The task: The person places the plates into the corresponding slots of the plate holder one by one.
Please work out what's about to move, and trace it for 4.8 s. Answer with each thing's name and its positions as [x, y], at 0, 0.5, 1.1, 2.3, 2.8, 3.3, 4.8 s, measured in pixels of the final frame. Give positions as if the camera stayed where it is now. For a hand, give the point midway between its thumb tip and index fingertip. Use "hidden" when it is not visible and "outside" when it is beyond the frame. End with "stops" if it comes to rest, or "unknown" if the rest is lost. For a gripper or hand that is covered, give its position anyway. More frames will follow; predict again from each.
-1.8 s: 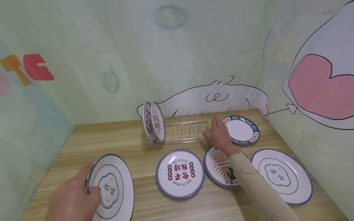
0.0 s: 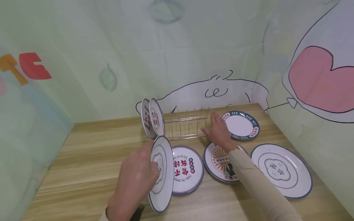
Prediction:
large white plate with blue rim and flower outline: [161, 174] [164, 161] [167, 148] [169, 137] [169, 133] [169, 130] [169, 120]
left hand: [146, 150] [150, 139] [153, 128] [155, 120] [156, 116] [159, 115] [158, 106]

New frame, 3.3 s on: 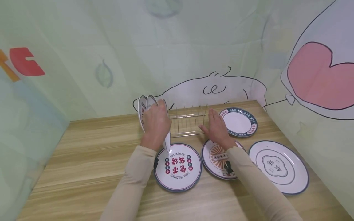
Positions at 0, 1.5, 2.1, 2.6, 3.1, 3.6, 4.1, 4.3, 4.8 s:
large white plate with blue rim and flower outline: [167, 128] [167, 118] [168, 115] [168, 115] [167, 114] [167, 114] [167, 114] [166, 114] [163, 113]
left hand: [156, 112] [155, 103] [156, 101] [156, 99] [155, 99] [153, 99] stops

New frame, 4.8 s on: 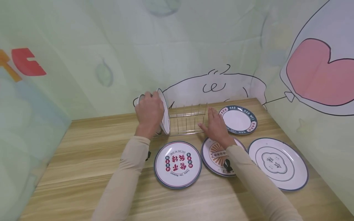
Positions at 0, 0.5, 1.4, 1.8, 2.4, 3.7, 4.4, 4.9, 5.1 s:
left hand: [151, 98] [143, 100] [143, 104] [144, 104] unknown

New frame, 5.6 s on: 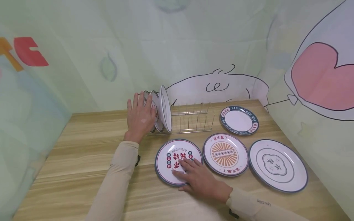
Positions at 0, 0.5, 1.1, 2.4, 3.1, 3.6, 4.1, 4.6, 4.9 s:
small white plate with red Chinese characters: [179, 163] [178, 160] [181, 159] [185, 147] [181, 135] [180, 126] [177, 121] [176, 115] [174, 112]
right hand: [169, 179] [170, 172] [177, 170] [179, 149] [175, 138] [173, 131] [170, 125] [167, 119] [166, 116]

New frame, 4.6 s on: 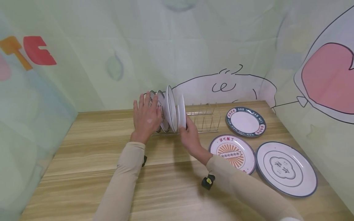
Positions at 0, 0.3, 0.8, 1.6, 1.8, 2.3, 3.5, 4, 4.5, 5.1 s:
right hand: [174, 119] [172, 116] [171, 112] [170, 112] [169, 112] [169, 112] [189, 128] [200, 145] [207, 157] [206, 160]

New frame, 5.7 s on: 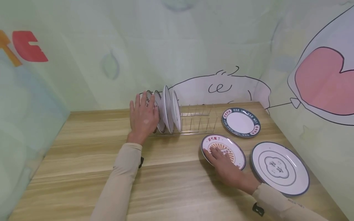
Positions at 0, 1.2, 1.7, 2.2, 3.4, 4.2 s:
small white plate with orange sunburst: [223, 153] [215, 144] [208, 142] [203, 140] [193, 124] [187, 111]
right hand: [204, 156] [205, 145] [200, 142] [198, 134] [186, 115] [180, 104]

